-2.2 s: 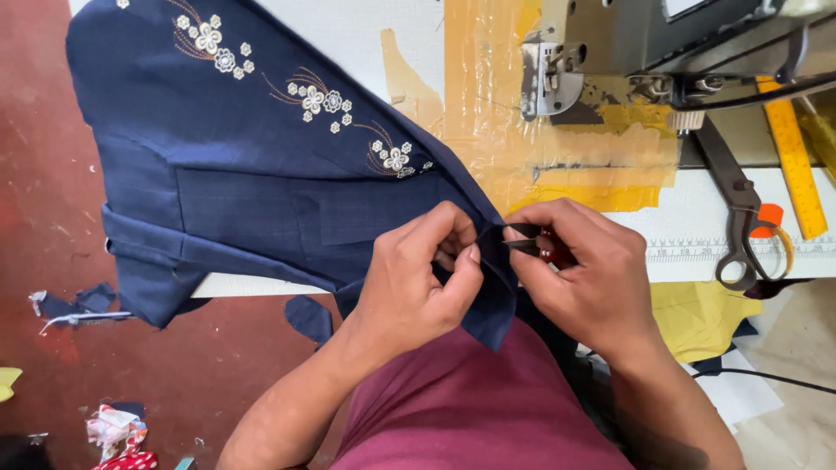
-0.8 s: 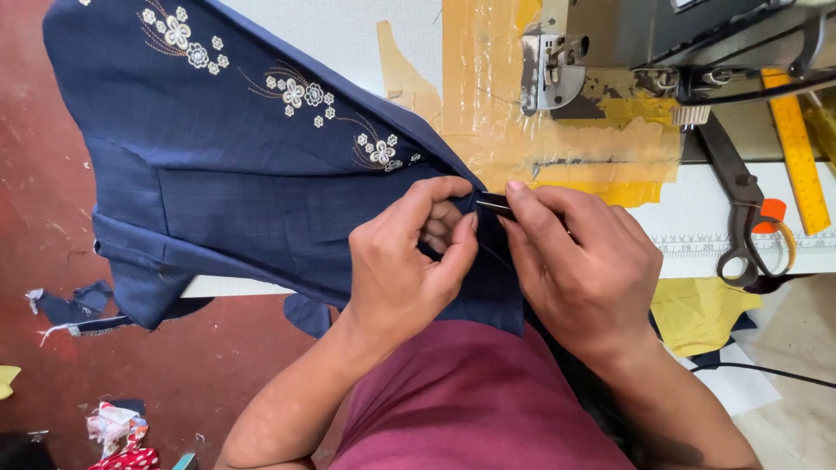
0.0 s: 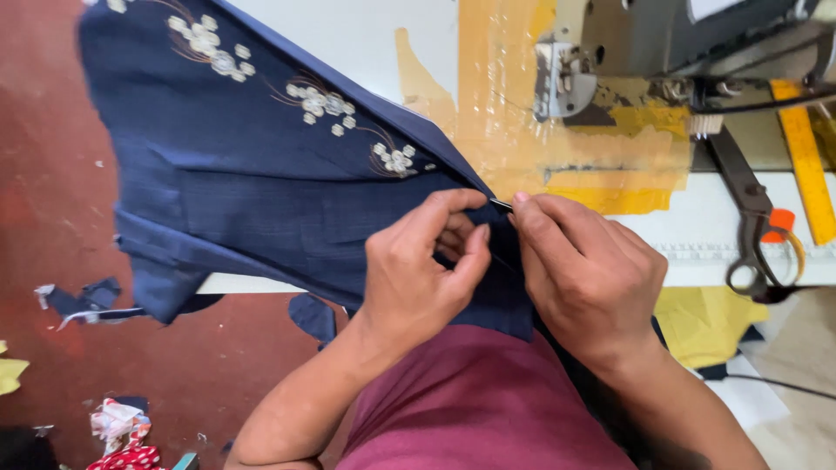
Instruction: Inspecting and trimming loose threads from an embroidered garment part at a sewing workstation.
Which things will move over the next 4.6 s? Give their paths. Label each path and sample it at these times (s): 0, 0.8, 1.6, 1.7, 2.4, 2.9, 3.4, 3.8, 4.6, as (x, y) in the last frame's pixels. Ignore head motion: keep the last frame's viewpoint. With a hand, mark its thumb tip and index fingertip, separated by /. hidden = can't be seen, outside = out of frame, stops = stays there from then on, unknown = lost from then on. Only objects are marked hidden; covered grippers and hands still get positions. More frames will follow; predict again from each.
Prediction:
red-handled thread snips: (515, 211) (527, 222) (513, 219) (514, 221) (509, 216) (524, 224) (520, 228) (533, 232) (507, 213)
left hand: (479, 229)/(484, 203) (455, 229)/(462, 219) (473, 218)/(481, 203) (473, 218)/(481, 203) (470, 221)/(478, 206) (467, 226)/(475, 213) (455, 229)/(453, 217) (462, 221)/(465, 213) (470, 211)/(475, 194)
right hand: (524, 207)/(515, 197) (501, 223)/(497, 212) (514, 215)/(508, 202) (514, 216)/(510, 204) (513, 210)/(510, 204) (502, 222)/(506, 203) (495, 228)/(499, 220) (509, 228)/(510, 224) (518, 214)/(505, 203)

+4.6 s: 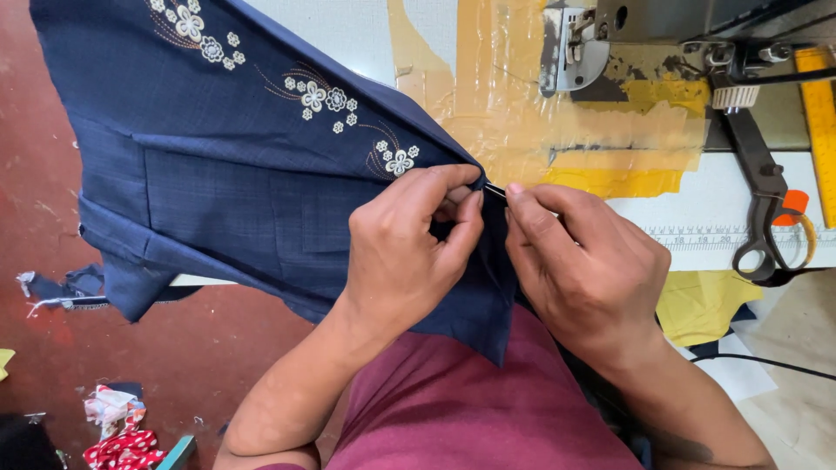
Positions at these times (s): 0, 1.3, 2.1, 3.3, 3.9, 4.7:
red-handled thread snips: (512, 197) (535, 203) (524, 212) (510, 189) (507, 189) (534, 200)
left hand: (471, 194)/(477, 176) (453, 205)/(464, 186) (453, 214)/(464, 203) (465, 199)/(474, 177) (466, 202)/(475, 178) (457, 204)/(469, 179)
right hand: (523, 198)/(510, 186) (516, 197)/(510, 188) (495, 201)/(497, 195) (519, 190)/(511, 176) (518, 188)/(507, 179) (489, 199)/(502, 168)

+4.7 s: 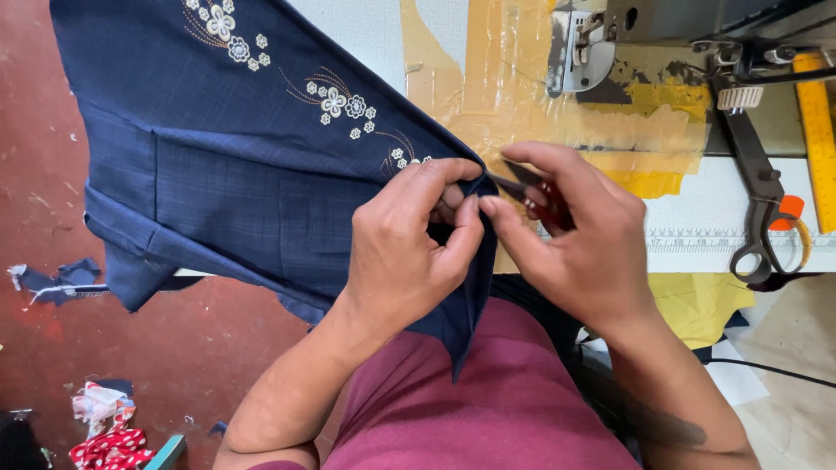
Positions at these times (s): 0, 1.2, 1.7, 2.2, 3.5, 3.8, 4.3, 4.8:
navy embroidered garment: (280, 172) (279, 191) (281, 174) (277, 175) (275, 181) stops
red-handled thread snips: (539, 197) (520, 206) (515, 193) (506, 182) (539, 190) (511, 192) (531, 192) (500, 184)
left hand: (464, 199)/(477, 175) (450, 215)/(468, 186) (468, 184)/(475, 164) (467, 187)/(474, 167) (445, 193)/(453, 186) (454, 195)/(467, 167) stops
right hand: (496, 196)/(509, 166) (507, 202)/(500, 192) (522, 193)/(522, 177) (511, 186)/(508, 175) (502, 191)/(513, 182) (493, 188)/(492, 164) (510, 188)/(522, 154) (515, 177)/(499, 169)

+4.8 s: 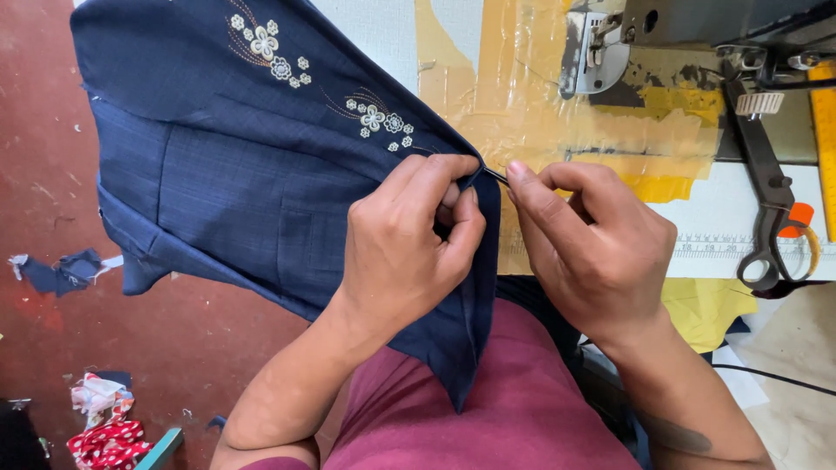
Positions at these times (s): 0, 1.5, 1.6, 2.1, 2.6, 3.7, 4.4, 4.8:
navy embroidered garment: (287, 176) (287, 181) (285, 180) (285, 175) (283, 184) (324, 172) stops
red-handled thread snips: (512, 184) (517, 176) (512, 181) (535, 179) (510, 179) (571, 186) (568, 182) (563, 183)
left hand: (460, 190)/(475, 168) (445, 196)/(464, 178) (453, 184)/(459, 172) (453, 180)/(463, 153) (443, 193)/(455, 170) (525, 174)/(533, 169) (524, 178)/(533, 170) (520, 182)/(529, 172)
right hand: (527, 177)/(512, 169) (496, 174)/(501, 169) (488, 180)/(495, 174) (488, 183)/(512, 151) (497, 181)/(495, 160) (586, 184)/(584, 167) (580, 178)/(572, 171) (574, 181)/(568, 174)

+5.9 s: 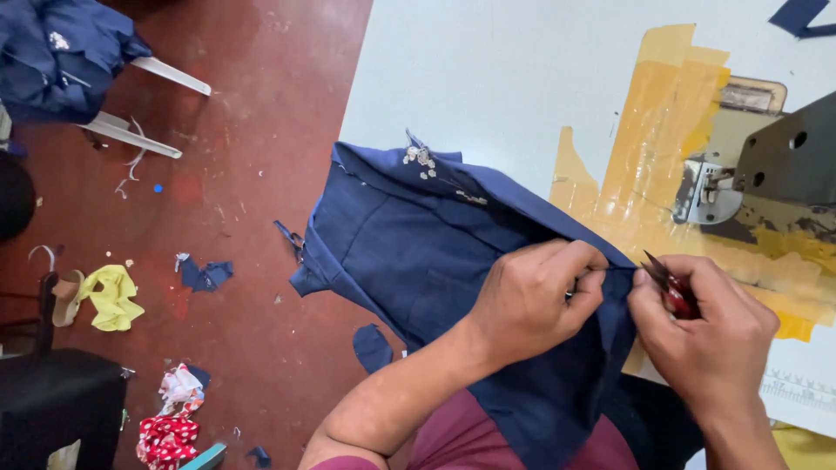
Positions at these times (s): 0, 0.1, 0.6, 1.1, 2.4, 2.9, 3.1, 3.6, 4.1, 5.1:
navy embroidered garment: (444, 261) (446, 259) (456, 251) (464, 241) (457, 242) (457, 242) (461, 239) (461, 240) (459, 239) (454, 242)
red-handled thread snips: (671, 287) (658, 294) (663, 295) (648, 282) (639, 293) (648, 291) (642, 277) (643, 275) (639, 276) (639, 284)
left hand: (590, 272)/(593, 275) (594, 278)/(596, 278) (598, 281)/(607, 269) (599, 279)/(608, 269) (592, 269)/(587, 266) (584, 265)/(591, 261) (588, 264)/(595, 256) (591, 269)/(596, 260) (588, 269)/(594, 261) (571, 262)/(583, 256)
right hand: (645, 274)/(654, 271) (638, 280)/(642, 273) (659, 295)/(659, 268) (672, 283)/(647, 272) (613, 279)/(616, 275) (629, 286)/(638, 264) (645, 276)/(645, 257) (649, 270)/(630, 262) (644, 270)/(632, 265) (615, 273)/(615, 263)

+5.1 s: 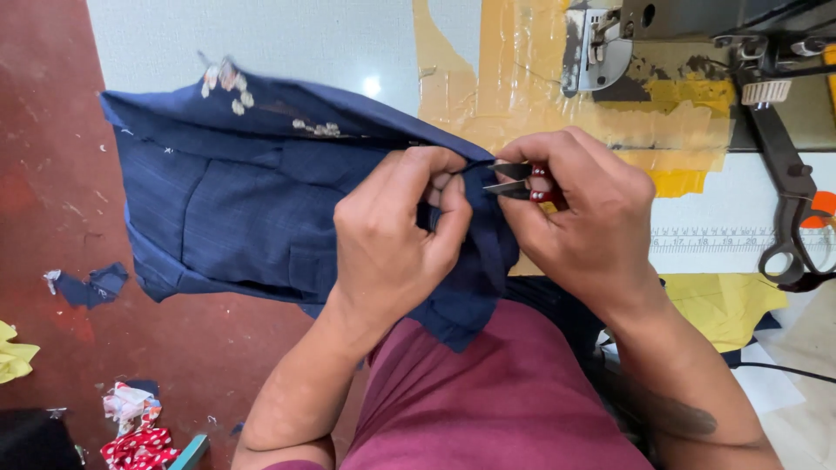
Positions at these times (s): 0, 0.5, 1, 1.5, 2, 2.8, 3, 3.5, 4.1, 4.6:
red-handled thread snips: (533, 183) (524, 201) (540, 178) (541, 177) (531, 175) (529, 178) (536, 183) (517, 181) (533, 190) (506, 181)
left hand: (450, 179)/(460, 168) (471, 169)/(469, 164) (467, 177)/(473, 165) (473, 178)/(476, 166) (468, 182)/(474, 170) (463, 186)/(469, 172) (463, 186)/(469, 172) (461, 191)/(467, 177) (449, 178)/(458, 177) (461, 176)/(466, 167)
right hand: (505, 176)/(502, 164) (500, 188)/(501, 178) (514, 188)/(527, 145) (530, 162)/(509, 157) (533, 162)/(508, 162) (527, 166)/(502, 164) (525, 167)/(501, 165) (491, 186)/(486, 158) (501, 182)/(499, 176) (519, 163)/(503, 163)

